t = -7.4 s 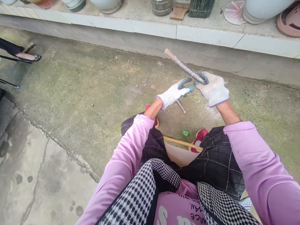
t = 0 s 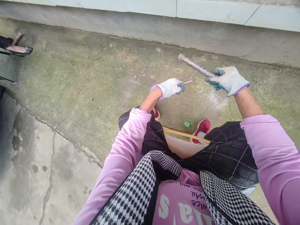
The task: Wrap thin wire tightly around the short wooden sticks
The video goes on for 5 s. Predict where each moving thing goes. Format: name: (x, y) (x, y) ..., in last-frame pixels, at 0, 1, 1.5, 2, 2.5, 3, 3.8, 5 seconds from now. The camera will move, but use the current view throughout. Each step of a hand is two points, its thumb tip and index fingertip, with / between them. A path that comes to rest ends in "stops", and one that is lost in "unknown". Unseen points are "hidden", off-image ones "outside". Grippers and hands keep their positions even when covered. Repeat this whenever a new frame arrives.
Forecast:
long wire-wrapped wooden stick: (198, 67) (196, 66) (184, 111) (197, 64) (190, 107) (203, 57) (196, 68) (191, 75)
short wooden stick with wire: (187, 83) (187, 83) (181, 77) (181, 80) (177, 98) (178, 96) (172, 99) hidden
left hand: (179, 90)/(183, 93) (178, 88)/(183, 90) (174, 88)/(175, 89) (178, 92)/(181, 94) (177, 91)/(178, 95) (179, 91)/(184, 93) (182, 91)/(186, 93) (184, 93)/(187, 93)
right hand: (205, 82)/(207, 81) (202, 82)/(204, 81) (196, 114)/(199, 112) (202, 82)/(205, 80) (200, 109)/(202, 107) (205, 84)/(207, 79) (203, 82)/(207, 81) (200, 87)/(201, 87)

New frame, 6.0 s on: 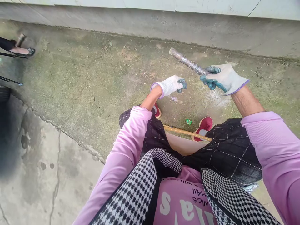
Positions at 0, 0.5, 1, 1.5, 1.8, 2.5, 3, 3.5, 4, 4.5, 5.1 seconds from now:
long wire-wrapped wooden stick: (191, 64) (188, 107) (189, 69) (192, 54) (202, 44) outside outside (218, 43) (203, 48) (195, 47) (225, 38)
short wooden stick with wire: (174, 98) (176, 96) (181, 96) (191, 78) (190, 69) (155, 60) (160, 67) (165, 73) stops
left hand: (185, 87)/(186, 90) (179, 93)/(180, 94) (183, 92)/(186, 92) (189, 88)/(190, 75) (195, 80)/(191, 75) (166, 60)/(162, 56) unknown
right hand: (200, 81)/(203, 79) (200, 109)/(205, 106) (198, 84)/(201, 82) (195, 81)/(205, 76) (200, 80)/(212, 73) outside/(265, 46) outside (203, 68)/(215, 67) (197, 69)/(203, 68) (196, 65)/(200, 65) (217, 58)/(221, 59)

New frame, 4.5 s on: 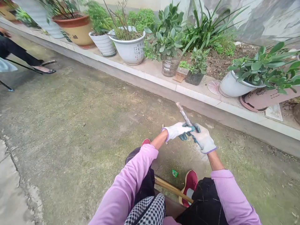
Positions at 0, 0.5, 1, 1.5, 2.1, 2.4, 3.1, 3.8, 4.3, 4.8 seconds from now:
long wire-wrapped wooden stick: (187, 119) (204, 120) (182, 141) (194, 126) (193, 127) (191, 123) (181, 146) (190, 127) (198, 124) (192, 132)
left hand: (196, 132)/(192, 132) (200, 127)/(200, 130) unknown
right hand: (187, 130)/(189, 130) (200, 131)/(203, 129) (191, 152)/(191, 150) (196, 138)/(197, 137) (196, 136)/(189, 137) (192, 132)/(195, 131) (190, 153)/(193, 153) (190, 134)/(190, 135) (196, 131)/(194, 132) (193, 138)/(195, 139)

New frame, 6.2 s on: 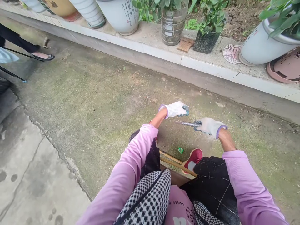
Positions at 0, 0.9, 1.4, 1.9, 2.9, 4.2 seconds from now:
long wire-wrapped wooden stick: (187, 124) (197, 109) (186, 124) (196, 104) (196, 100) (196, 112)
right hand: (195, 128)/(196, 128) (199, 117)/(200, 117) (191, 131)/(194, 129) (194, 114)/(198, 113) (193, 110)/(196, 112) (197, 119)/(202, 119)

